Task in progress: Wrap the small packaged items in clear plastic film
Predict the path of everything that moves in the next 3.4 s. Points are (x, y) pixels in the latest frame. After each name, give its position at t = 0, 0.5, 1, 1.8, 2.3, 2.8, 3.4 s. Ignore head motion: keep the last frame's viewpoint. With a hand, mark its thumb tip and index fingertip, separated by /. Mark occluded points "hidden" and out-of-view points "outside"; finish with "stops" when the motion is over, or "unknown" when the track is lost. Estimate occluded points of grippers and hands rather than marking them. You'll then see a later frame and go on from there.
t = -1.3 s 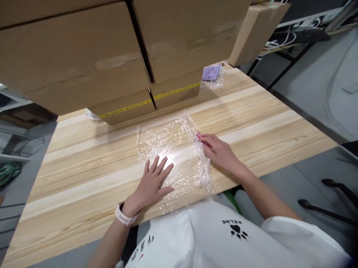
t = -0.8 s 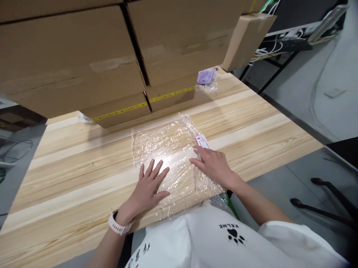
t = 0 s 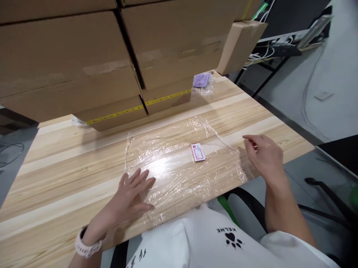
clear plastic film sheet: (182, 170) (182, 171) (176, 168) (176, 166) (177, 167) (188, 158) (211, 116)
small red and white box: (198, 152) (199, 151) (195, 150) (193, 151) (193, 152) (196, 173) (214, 164)
left hand: (152, 202)/(155, 175) (186, 156)/(181, 138) (156, 153)/(151, 139) (151, 154)/(148, 142) (159, 158)/(157, 162) (191, 124)/(184, 133) (212, 112)/(200, 108)
right hand: (243, 142)/(238, 139) (199, 157)/(193, 149) (198, 156)/(190, 151) (197, 157)/(189, 152) (197, 157)/(188, 153) (201, 173)/(190, 162) (223, 163)/(215, 154)

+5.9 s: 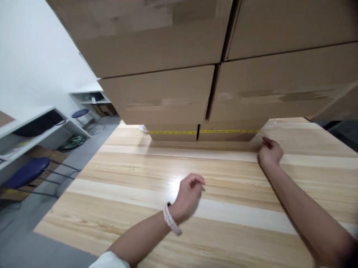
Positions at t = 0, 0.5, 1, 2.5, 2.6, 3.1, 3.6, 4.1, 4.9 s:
clear film bundle with purplish round items: hidden hidden hidden (209, 177) (209, 177) (214, 215) (237, 218) (220, 224) (203, 203)
clear film bundle with silvery round items: hidden hidden hidden (192, 183) (185, 175) (179, 170) stops
left hand: (199, 184)/(202, 184) (147, 122)/(144, 119) (152, 128)/(150, 125) (190, 185)/(195, 176) (184, 176)/(188, 167) (203, 200)/(209, 193) (203, 208)/(204, 198) (214, 222)/(215, 224) (142, 179)/(140, 175)
right hand: (264, 144)/(262, 137) (223, 173)/(221, 170) (223, 174)/(220, 173) (218, 184)/(216, 175) (222, 180)/(222, 175) (230, 220)/(217, 211) (328, 248)/(347, 260) (241, 227)/(233, 214) (250, 222)/(244, 210)

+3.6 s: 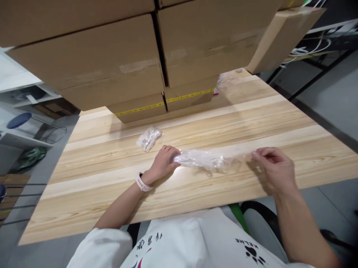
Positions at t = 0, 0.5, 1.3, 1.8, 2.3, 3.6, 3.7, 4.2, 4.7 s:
clear film bundle with purplish round items: (204, 159) (192, 167) (179, 160) (189, 157) (191, 152) (191, 161) (192, 160) (187, 160) (186, 164)
left hand: (180, 164)/(180, 156) (186, 166)/(187, 168) (116, 155)/(111, 151) (178, 154)/(178, 157) (181, 157)/(183, 149) (169, 148)/(167, 149) (168, 146)/(167, 144) (189, 182)/(189, 186) (189, 185)/(188, 186)
right hand: (253, 152)/(262, 156) (207, 164)/(201, 158) (212, 158)/(208, 153) (201, 154)/(196, 154) (204, 154)/(200, 146) (215, 149)/(215, 153) (220, 145)/(218, 144) (202, 168)/(195, 157) (201, 158)/(198, 148)

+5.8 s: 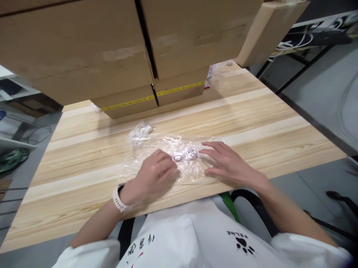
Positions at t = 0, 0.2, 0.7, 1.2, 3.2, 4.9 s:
clear film bundle with purplish round items: (182, 157) (182, 157) (184, 158) (177, 156) (199, 134) hidden
clear film bundle with silvery round items: (141, 133) (141, 133) (141, 133) (141, 133) (141, 133) (144, 126)
left hand: (175, 165)/(177, 166) (180, 185)/(179, 188) (164, 142)/(167, 131) (164, 155)/(166, 141) (197, 143)/(200, 137) (147, 143)/(144, 132)
right hand: (205, 166)/(200, 153) (208, 158)/(203, 157) (195, 134)/(190, 131) (174, 160)/(170, 155) (190, 143)/(193, 129) unknown

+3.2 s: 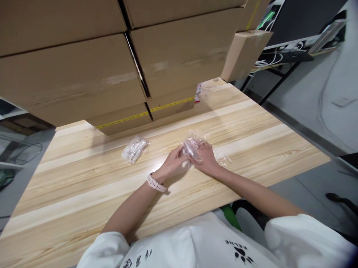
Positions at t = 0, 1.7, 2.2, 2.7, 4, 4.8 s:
clear film bundle with silvery round items: (135, 150) (140, 143) (140, 144) (145, 148) (167, 162) (154, 155)
left hand: (191, 157)/(194, 151) (143, 159)/(139, 148) (143, 160)/(141, 150) (151, 151)/(147, 143) (156, 168)/(158, 156) (121, 170)/(112, 164)

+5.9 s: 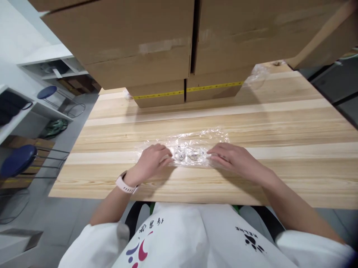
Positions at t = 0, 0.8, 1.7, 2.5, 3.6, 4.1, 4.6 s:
clear film bundle with silvery round items: (187, 150) (190, 151) (190, 154) (190, 175) (191, 161) (197, 155) (215, 145)
left hand: (174, 160)/(173, 157) (191, 179)/(195, 177) (178, 149)/(182, 147) (161, 211)/(160, 207) (165, 160)/(164, 160) (178, 137)/(175, 139) (209, 132)/(207, 127)
right hand: (211, 156)/(207, 157) (215, 125)/(212, 124) (210, 161)/(210, 164) (212, 205)/(203, 199) (184, 166)/(181, 160) (237, 135)/(246, 127) (208, 147)/(207, 140)

